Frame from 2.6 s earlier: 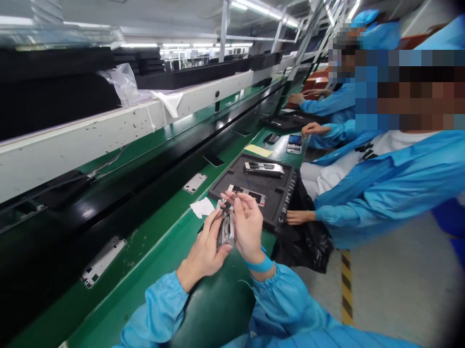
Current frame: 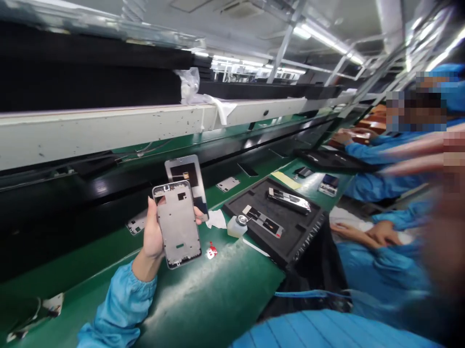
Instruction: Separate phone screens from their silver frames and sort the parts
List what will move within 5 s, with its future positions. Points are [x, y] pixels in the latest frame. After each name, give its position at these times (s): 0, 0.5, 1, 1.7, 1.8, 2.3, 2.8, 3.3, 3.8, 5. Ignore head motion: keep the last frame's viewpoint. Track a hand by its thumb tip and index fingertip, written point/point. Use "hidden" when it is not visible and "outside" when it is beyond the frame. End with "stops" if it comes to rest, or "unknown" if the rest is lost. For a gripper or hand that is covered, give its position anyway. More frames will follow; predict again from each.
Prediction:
silver phone frame: [177, 223] [184, 235] [183, 223] [177, 216] [179, 216] [182, 217] [190, 220] [183, 218] [220, 259] [188, 226]
phone screen panel: [187, 182] [232, 202] [228, 215] [213, 235] [212, 235] [207, 229] [196, 218] [186, 216] [220, 259] [188, 226]
left hand: [151, 192]/[193, 200] [158, 203]/[207, 206] [158, 196]/[182, 181] [161, 201]/[168, 178] [166, 206]/[171, 182] [174, 207]/[174, 185] [195, 207]/[187, 190] [174, 192]/[183, 184] [213, 214]/[224, 218] [156, 189]/[173, 189]

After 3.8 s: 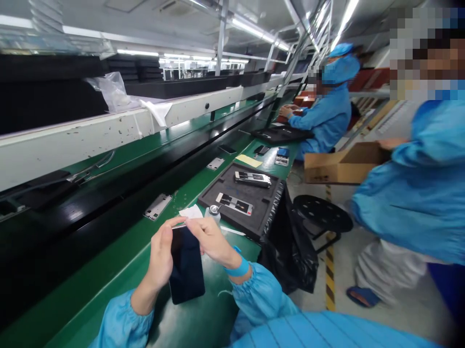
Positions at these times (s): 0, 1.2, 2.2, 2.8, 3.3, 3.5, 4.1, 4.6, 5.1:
silver phone frame: [186, 263] [153, 239] [144, 218] hidden hidden hidden hidden hidden hidden
phone screen panel: [186, 263] [153, 239] [144, 218] hidden hidden hidden hidden hidden hidden
silver phone frame: [215, 163] [215, 163] [215, 163] [215, 163] [218, 153] [219, 149] [174, 207] [175, 208] [187, 219]
phone screen panel: [234, 203] [234, 203] [234, 203] [234, 203] [234, 203] [234, 203] [234, 203] [230, 204] [257, 191]
stack of phone screens: [252, 179] [252, 179] [252, 179] [249, 176] [249, 175] [249, 176] [244, 186] [247, 189] [247, 189]
left hand: [170, 221]/[185, 220] [104, 213]/[129, 205] [137, 185]/[137, 185] [229, 141]/[226, 141] unknown
right hand: [182, 219]/[188, 242] [158, 282]/[166, 292] [249, 184]/[250, 185] [251, 188]/[247, 175] [256, 188]/[245, 176] [256, 189]/[244, 177] [248, 199]/[240, 185] [233, 217]/[242, 206] [256, 183]/[261, 183]

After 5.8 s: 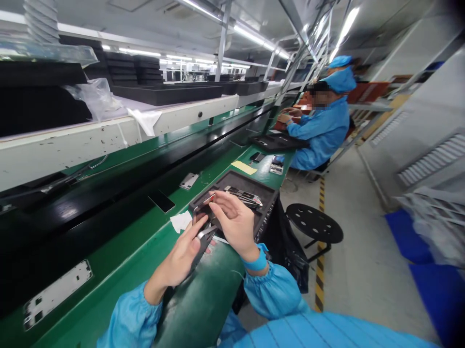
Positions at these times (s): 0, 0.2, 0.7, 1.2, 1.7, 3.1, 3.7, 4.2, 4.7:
silver phone frame: [203, 237] [201, 236] [201, 231] [148, 234] [162, 249] [157, 235] [158, 238] [177, 263] [162, 248]
phone screen panel: [206, 208] [199, 215] [191, 215] [134, 193] [189, 211] [157, 230] [152, 238] [171, 262] [155, 249]
left hand: [198, 237]/[209, 217] [201, 250]/[203, 217] [192, 249]/[195, 220] [105, 206]/[141, 193] [117, 213]/[152, 198] [145, 220]/[144, 206] [129, 207]/[154, 201] [156, 221]/[176, 217] [146, 213]/[154, 210]
right hand: [207, 203]/[212, 197] [202, 210]/[211, 200] [205, 207]/[204, 214] [175, 250]/[181, 251] [194, 218]/[175, 222] [159, 260]/[159, 217] [161, 236]/[156, 212] [172, 222]/[181, 242] [176, 227]/[169, 248]

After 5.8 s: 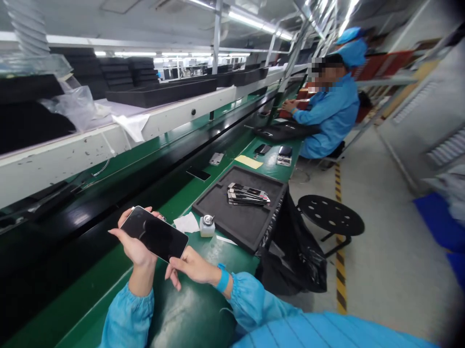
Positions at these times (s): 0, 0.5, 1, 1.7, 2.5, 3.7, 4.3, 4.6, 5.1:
silver phone frame: [154, 234] [186, 179] [191, 175] [196, 172] stops
phone screen panel: [154, 234] [186, 179] [191, 175] [196, 172] stops
silver phone frame: [217, 159] [217, 159] [217, 159] [217, 159] [210, 175] [171, 242] [189, 250] [202, 259] [214, 239]
phone screen panel: hidden hidden hidden hidden hidden [237, 210] [236, 199] [182, 222] [184, 242]
stack of phone screens: [248, 195] [248, 195] [240, 195] [242, 195] [245, 189] [223, 219] stops
left hand: [107, 223]/[134, 211] [157, 166]/[169, 166] unknown
right hand: [166, 265]/[169, 283] [228, 210]/[222, 194] [246, 207]/[240, 192] [255, 209]/[238, 193] [242, 201]/[246, 211] [232, 211]/[250, 210] [232, 196]/[245, 202] [195, 233]/[200, 223] [177, 233]/[186, 229]

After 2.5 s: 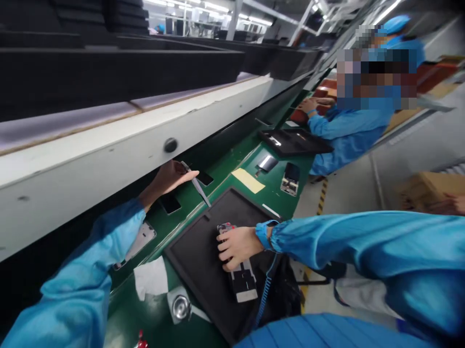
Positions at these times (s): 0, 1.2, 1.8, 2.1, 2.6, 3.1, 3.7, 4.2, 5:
silver phone frame: [196, 185] [131, 276] [152, 291] [165, 312] [182, 296] [111, 278] [132, 341] [127, 330] [120, 292]
phone screen panel: hidden [221, 272] [223, 303] outside hidden outside hidden outside outside
stack of phone screens: [238, 266] outside stops
left hand: [196, 175]/[183, 154] outside outside unknown
right hand: [229, 264]/[232, 281] [213, 275]/[237, 275] [217, 314]/[235, 300] outside unknown

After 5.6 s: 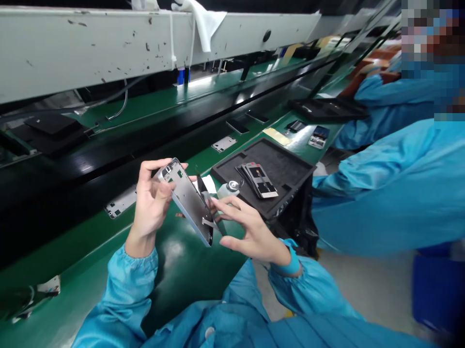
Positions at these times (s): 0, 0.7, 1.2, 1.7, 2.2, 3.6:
silver phone frame: [187, 202] [190, 204] [181, 195] [210, 228] [210, 222] [192, 201]
phone screen panel: [209, 206] [195, 200] [182, 194] [210, 228] [210, 222] [192, 201]
left hand: [165, 182]/[167, 166] [186, 187]/[180, 171] [171, 173]/[177, 160] [199, 183]/[221, 189] [203, 176]/[216, 185] [150, 167]/[173, 160]
right hand: [217, 243]/[208, 200] [198, 234]/[193, 189] [186, 227]/[181, 193] [233, 184]/[221, 211] [225, 179]/[216, 205] [217, 216]/[205, 245]

